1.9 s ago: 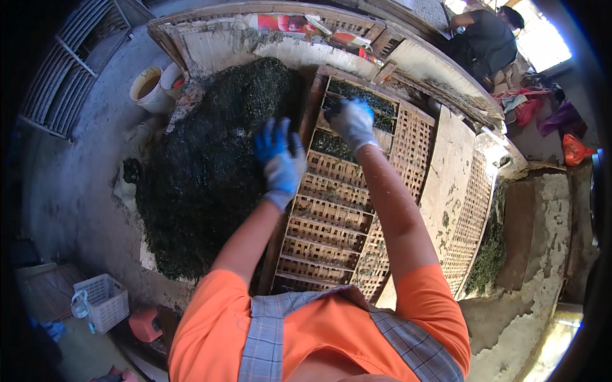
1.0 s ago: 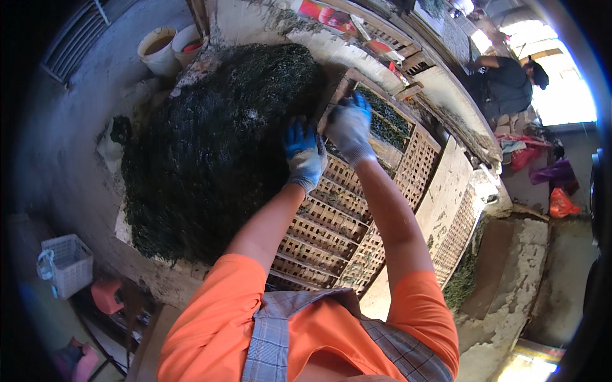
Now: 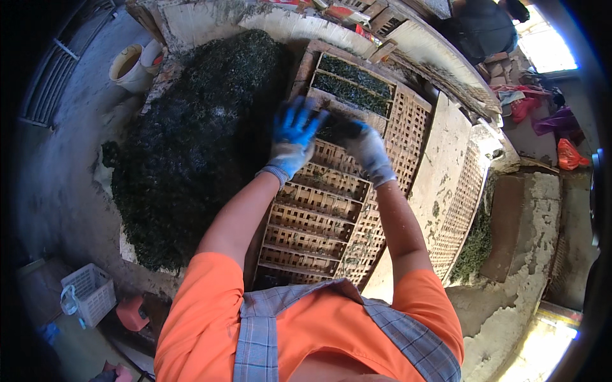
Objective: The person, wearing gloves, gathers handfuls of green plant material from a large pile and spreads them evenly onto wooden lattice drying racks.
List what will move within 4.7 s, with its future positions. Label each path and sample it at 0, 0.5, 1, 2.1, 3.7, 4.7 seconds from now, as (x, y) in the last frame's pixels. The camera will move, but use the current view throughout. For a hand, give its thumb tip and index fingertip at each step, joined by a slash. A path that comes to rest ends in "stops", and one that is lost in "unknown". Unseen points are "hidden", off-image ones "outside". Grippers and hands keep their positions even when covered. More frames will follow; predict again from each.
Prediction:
flat wooden block: (348, 112) (340, 133) stops
bunch of green seaweed: (337, 130) (345, 112) stops
left hand: (308, 137)/(321, 120) (300, 121)/(294, 100) (262, 212)/(254, 201) (168, 261)/(169, 257) unknown
right hand: (343, 139)/(343, 129) (351, 132)/(346, 121) (341, 126)/(339, 120) (177, 179)/(174, 162) (177, 227)/(162, 209) (174, 168)/(178, 165)

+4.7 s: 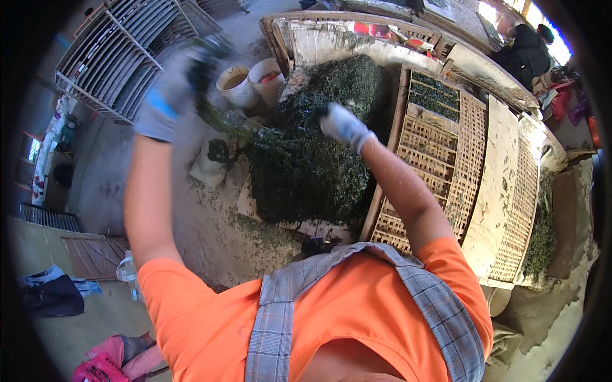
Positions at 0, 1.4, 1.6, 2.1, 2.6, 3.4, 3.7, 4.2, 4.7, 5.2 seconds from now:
bunch of green seaweed: (212, 100) (201, 9) outside (486, 139) (409, 129) (429, 135) (414, 139) (414, 141) (415, 138) (431, 131)
small tuft of green seaweed: hidden hidden hidden hidden hidden hidden hidden (314, 93) (336, 44) (446, 98)
left hand: (200, 50)/(217, 49) outside outside (489, 130)/(490, 130) (375, 115)/(374, 112) (417, 145)/(420, 137) (389, 89)/(383, 88) (325, 94)/(320, 89) (332, 43)/(340, 40) (426, 93)/(442, 83)
right hand: (321, 126)/(322, 128) (326, 176)/(327, 172) (354, 173)/(359, 172) (491, 126)/(471, 106) (430, 132)/(429, 136) (451, 138)/(453, 133) (424, 144)/(429, 144) (427, 144)/(431, 144) (426, 144)/(430, 140) (440, 112)/(440, 103)

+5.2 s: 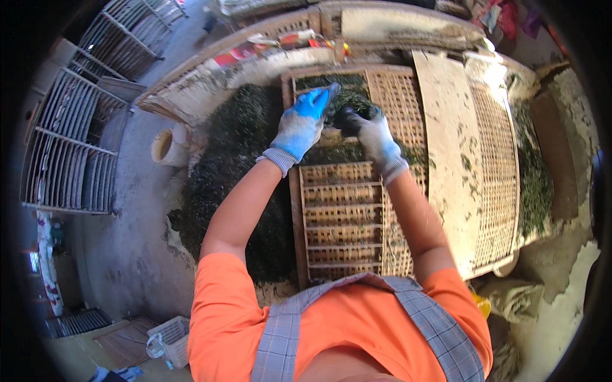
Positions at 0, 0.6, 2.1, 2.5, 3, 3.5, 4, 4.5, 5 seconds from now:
bunch of green seaweed: (342, 154) (336, 153) (336, 153) (337, 156) (317, 153) (310, 153) (301, 149) (331, 148) (334, 155)
left hand: (313, 115)/(328, 90) (307, 171)/(307, 150) (306, 149)/(307, 138) (303, 154)/(301, 136) (250, 162)/(249, 154) (320, 206)/(322, 197) (348, 173)/(327, 157) (347, 170)/(332, 151) (316, 155)/(310, 145)
right hand: (348, 123)/(343, 111) (353, 175)/(350, 155) (337, 182)/(351, 156) (371, 144)/(374, 149) (323, 153)/(321, 151) (309, 146)/(305, 144) (293, 134)/(291, 127) (327, 148)/(330, 139) (354, 150)/(346, 139)

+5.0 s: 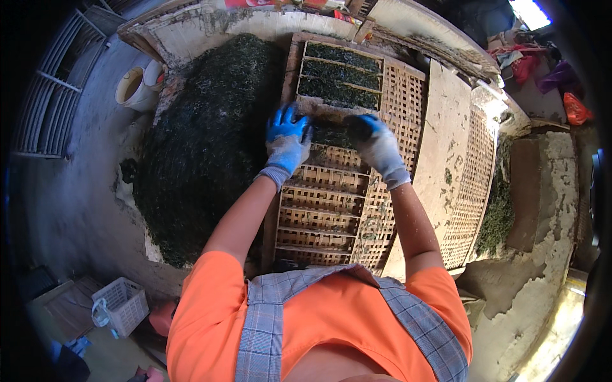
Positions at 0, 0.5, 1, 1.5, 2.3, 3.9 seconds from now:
flat wooden block: (335, 111) (335, 111) (335, 111) (335, 111) (324, 130) hidden
bunch of green seaweed: (331, 134) (346, 136) (347, 136) (345, 133) (332, 116) (332, 116)
left hand: (311, 129)/(306, 117) (329, 156)/(337, 138) (334, 164)/(343, 145) (328, 158)/(335, 140) (292, 147)/(286, 133) (118, 177)/(130, 153)
right hand: (353, 135)/(348, 121) (375, 132)/(375, 121) (372, 155)/(367, 146) (357, 135)/(352, 130) (334, 130)/(335, 124) unknown

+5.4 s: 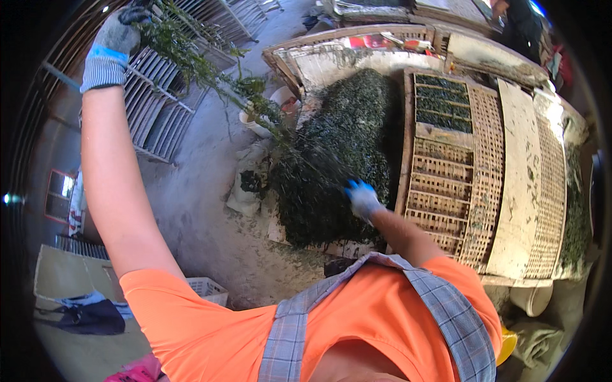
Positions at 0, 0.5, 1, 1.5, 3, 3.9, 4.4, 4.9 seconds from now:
bunch of green seaweed: (206, 69) (296, 133) (314, 148) (266, 108) (226, 124) (481, 165) (440, 161) (453, 160)
left hand: (148, 15)/(165, 9) (251, 119)/(264, 106) (306, 134)/(316, 130) (200, 41)/(217, 40) (202, 104)/(219, 95) (473, 170)/(470, 169) (412, 148)/(404, 131) (413, 152)/(404, 131)
right hand: (343, 196)/(338, 188) (316, 101)/(313, 102) (338, 165)/(326, 138) (324, 166)/(316, 158) (353, 192)/(354, 188) (496, 148)/(487, 142) (465, 163)/(469, 164) (454, 189)/(460, 189)

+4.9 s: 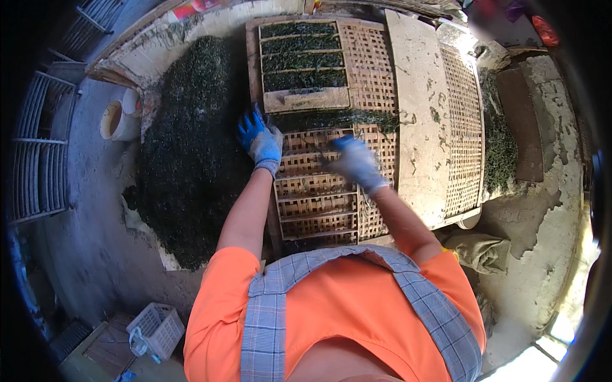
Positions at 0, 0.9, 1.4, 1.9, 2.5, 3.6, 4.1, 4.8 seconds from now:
bunch of green seaweed: (327, 119) (315, 131) (315, 138) (307, 127) (379, 121) (349, 118) (281, 126) (323, 120)
small tuft of green seaweed: hidden hidden (183, 98) (167, 70) outside hidden hidden hidden
small tuft of green seaweed: hidden hidden hidden hidden hidden hidden (217, 91) (246, 74)
left hand: (273, 124)/(255, 104) (226, 75)/(211, 68) (185, 88)/(192, 86) (158, 68)/(167, 61) outside (309, 145)/(304, 126) (319, 142)/(312, 121) (320, 149)/(320, 125)
right hand: (334, 157)/(343, 152) (322, 132)/(329, 126) (322, 129)/(330, 129) (316, 125)/(326, 125) (344, 68)/(287, 64) (266, 109)/(261, 95) (209, 101)/(206, 95) (277, 60)/(260, 58)

